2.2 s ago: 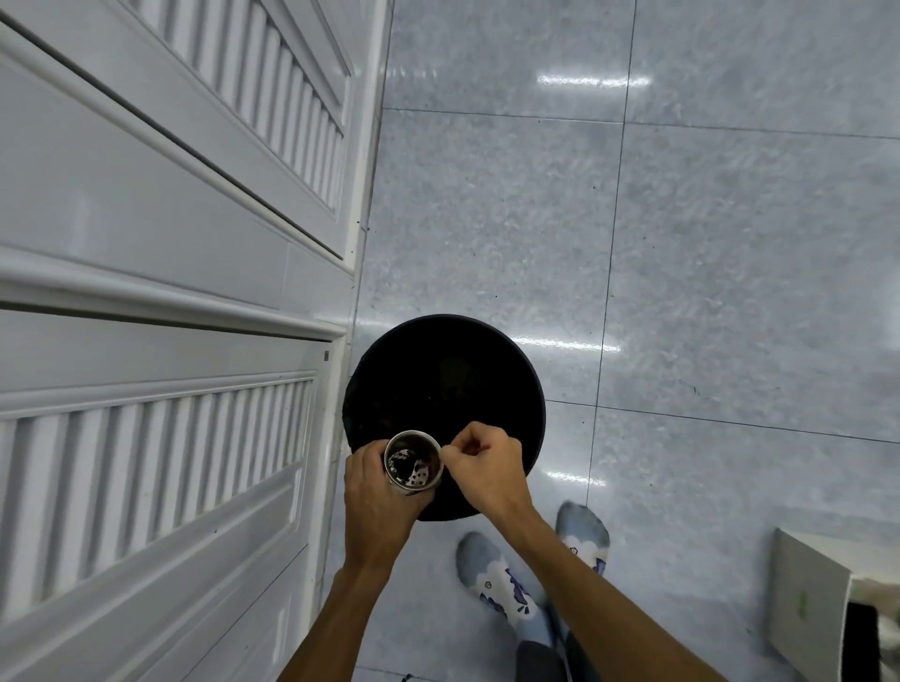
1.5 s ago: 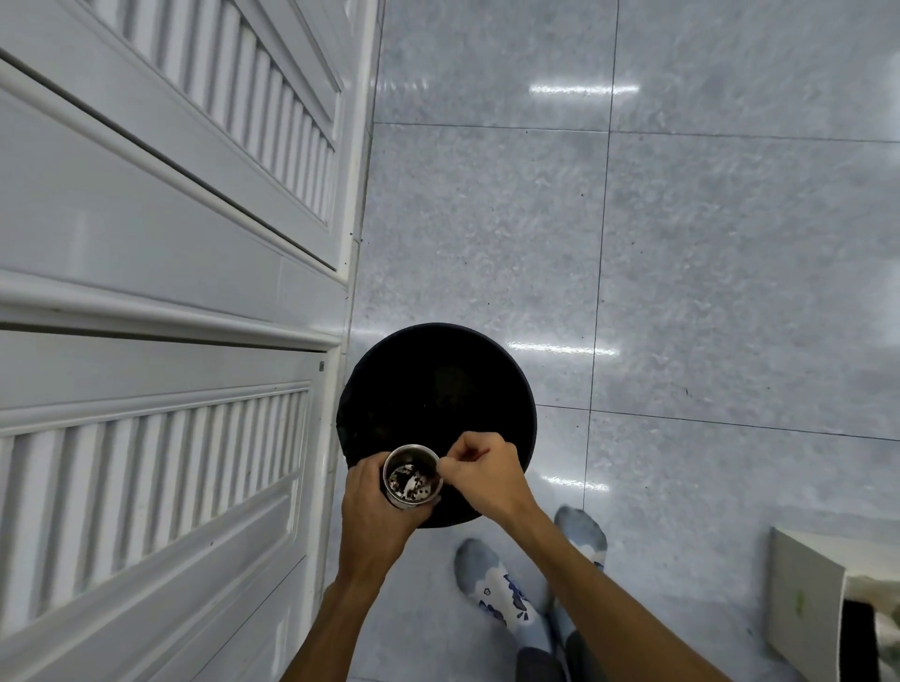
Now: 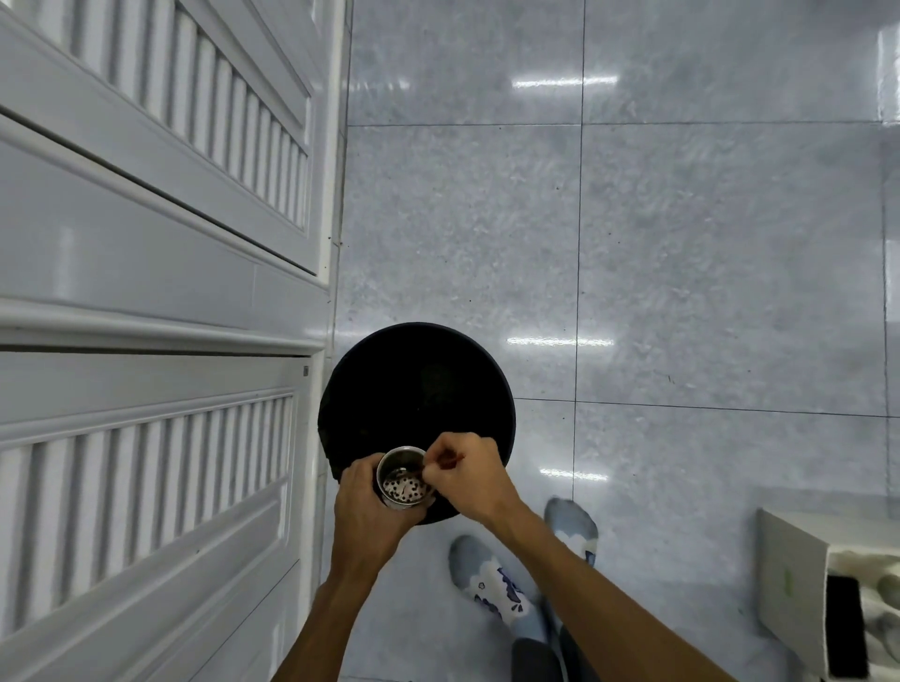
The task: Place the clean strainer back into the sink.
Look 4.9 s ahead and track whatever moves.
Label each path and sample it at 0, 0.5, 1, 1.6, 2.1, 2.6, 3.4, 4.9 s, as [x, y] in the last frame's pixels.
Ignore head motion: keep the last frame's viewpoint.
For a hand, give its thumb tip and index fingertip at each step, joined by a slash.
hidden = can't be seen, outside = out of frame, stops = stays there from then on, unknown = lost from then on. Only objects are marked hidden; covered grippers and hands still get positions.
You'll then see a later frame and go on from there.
thin red stick: [429, 465] [432, 467] [453, 466] [431, 471] [444, 472] [437, 455] [434, 454] [433, 477]
left hand: [436, 502]/[397, 458] [434, 504]/[396, 463] [435, 506]/[396, 465] [431, 503]/[392, 460] [420, 504]/[385, 460] [417, 504]/[385, 461] [426, 501]/[391, 460] [436, 509]/[415, 474]

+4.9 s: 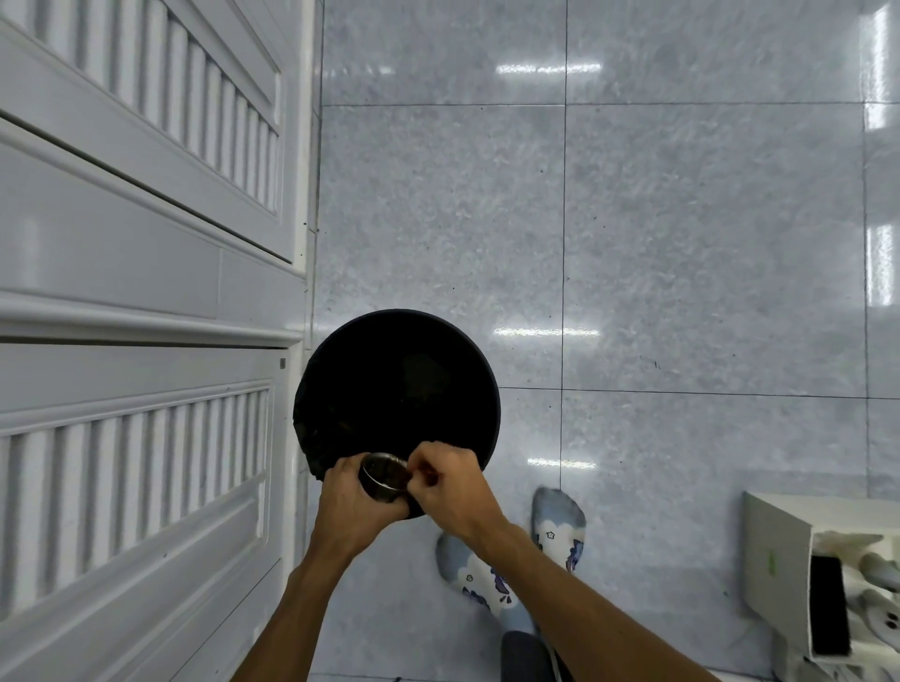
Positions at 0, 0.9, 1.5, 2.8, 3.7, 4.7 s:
thin red stick: [415, 470] [427, 457] [425, 449] hidden hidden hidden
left hand: [418, 503]/[397, 467] [411, 495]/[376, 463] [409, 502]/[380, 468] unknown
right hand: [415, 471]/[408, 470] [417, 461]/[408, 460] [429, 452]/[422, 450] unknown

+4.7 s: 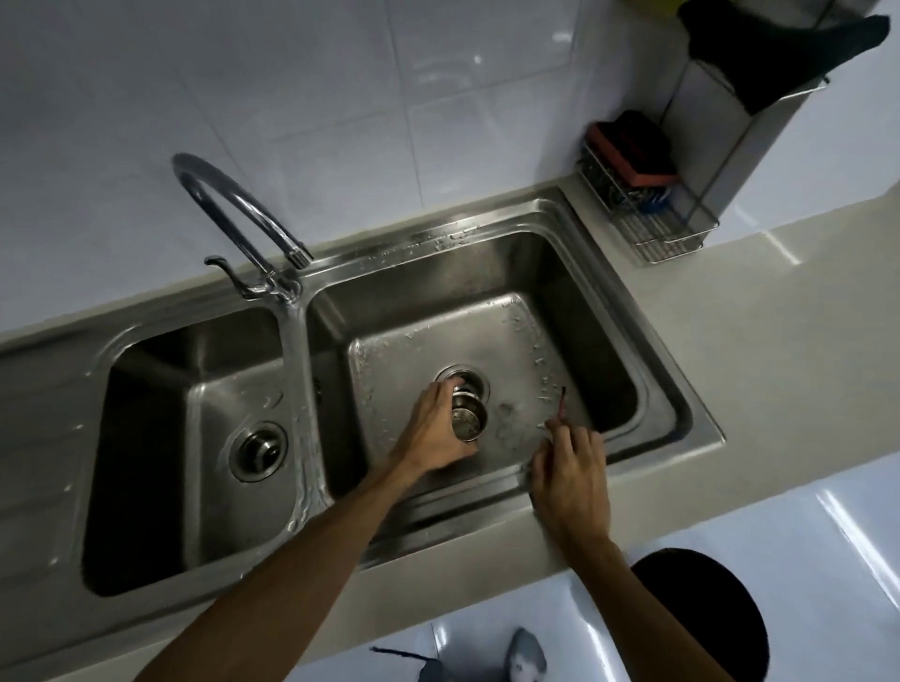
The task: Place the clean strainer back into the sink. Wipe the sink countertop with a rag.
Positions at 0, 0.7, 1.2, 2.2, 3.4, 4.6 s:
metal sink strainer basket: [465, 413] [482, 432] stops
thin red stick: [561, 406] [562, 402] [561, 398] [670, 134] hidden hidden
left hand: [475, 449]/[459, 384] [482, 452]/[479, 403] [475, 440]/[443, 410] [481, 464]/[429, 433] [477, 466]/[434, 440] [782, 103]/[784, 52]
right hand: [540, 448]/[549, 429] [538, 448]/[552, 424] [519, 446]/[552, 414] [675, 175]/[670, 166] [579, 426]/[577, 398] [888, 34]/[862, 19]

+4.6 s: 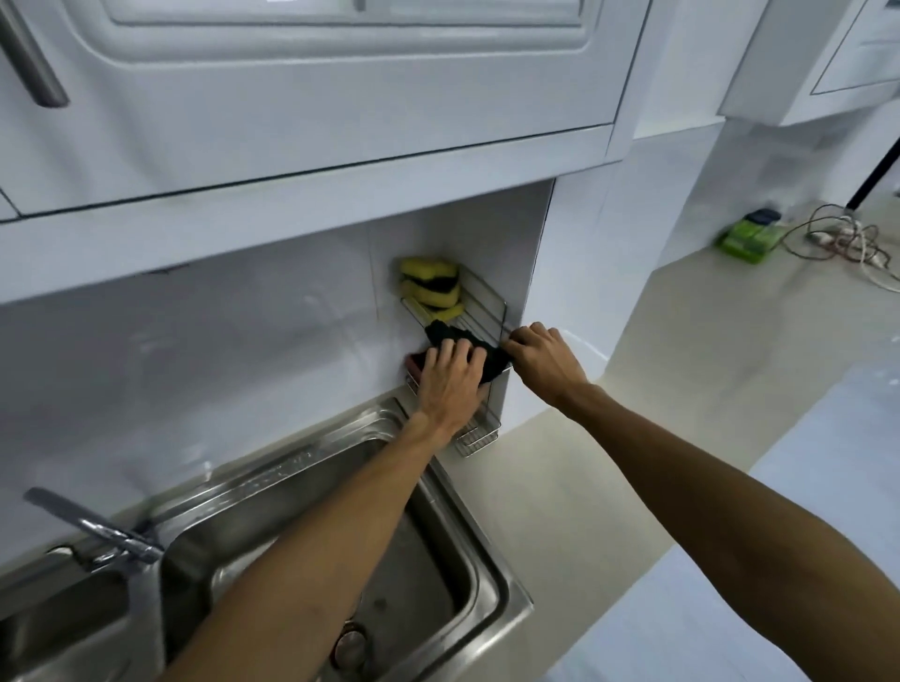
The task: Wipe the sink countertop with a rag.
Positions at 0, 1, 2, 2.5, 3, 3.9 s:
dark green rag: [475, 352] [413, 534] [451, 643] outside outside outside
left hand: [480, 393]/[473, 368] [379, 565]/[388, 531] outside outside outside outside
right hand: [518, 358]/[507, 348] [447, 528]/[418, 505] outside/[439, 648] outside outside outside

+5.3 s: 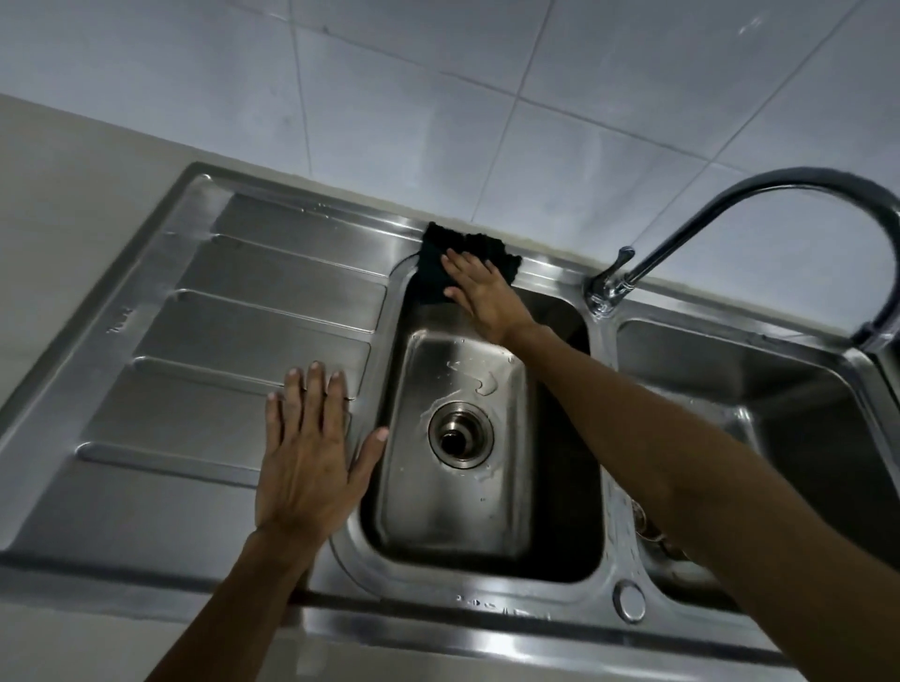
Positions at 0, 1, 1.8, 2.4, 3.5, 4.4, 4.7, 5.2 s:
dark green rag: [464, 263] [507, 276] [571, 339] [600, 443] [624, 574] [467, 593] [477, 498] [419, 411]
left hand: [380, 427]/[332, 371] [392, 429]/[339, 374] [390, 429]/[338, 378] [392, 434]/[340, 379] [397, 453]/[342, 402] [335, 499]/[299, 443] [386, 443]/[354, 395] [391, 400]/[356, 347]
right hand: [451, 290]/[448, 257] [493, 331]/[498, 270] [567, 367]/[568, 319] [603, 491]/[603, 422] [634, 637]/[624, 557] [473, 658]/[462, 580] [496, 516]/[481, 488] [411, 455]/[422, 395]

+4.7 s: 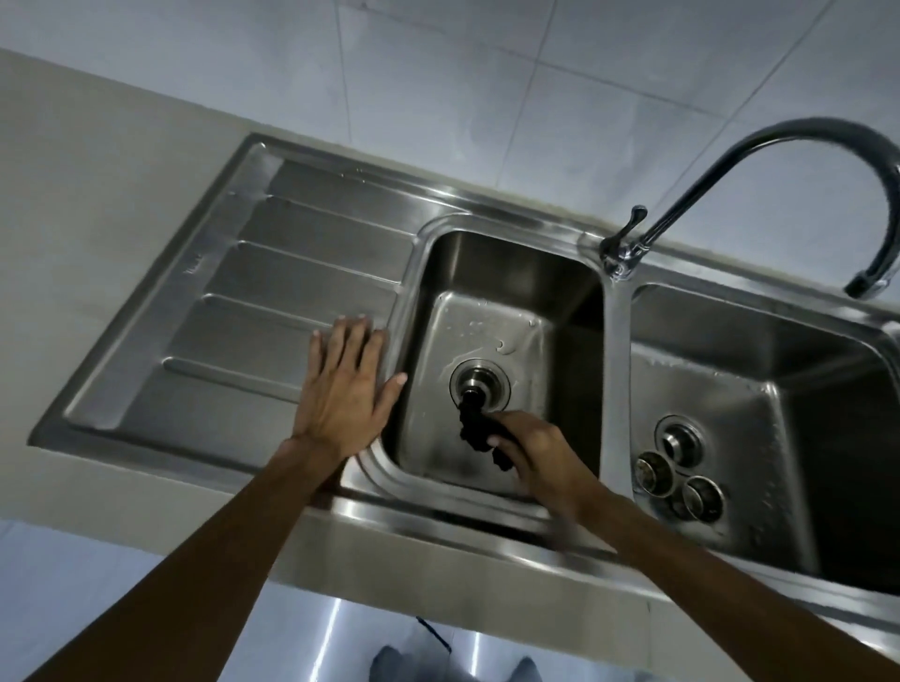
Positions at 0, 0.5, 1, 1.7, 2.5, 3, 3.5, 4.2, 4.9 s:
dark green rag: [481, 426] [438, 359] [439, 339] [513, 330] [529, 351] [515, 440] [504, 456] [476, 451] [424, 430]
left hand: [402, 370]/[378, 333] [409, 338]/[382, 294] [404, 334]/[377, 291] stops
right hand: [496, 440]/[486, 419] [429, 396]/[442, 346] [419, 362]/[432, 332] [488, 340]/[510, 314] [499, 365]/[519, 336] [474, 443]/[505, 411] [470, 438]/[491, 395] [444, 460]/[460, 406] [421, 466]/[411, 418]

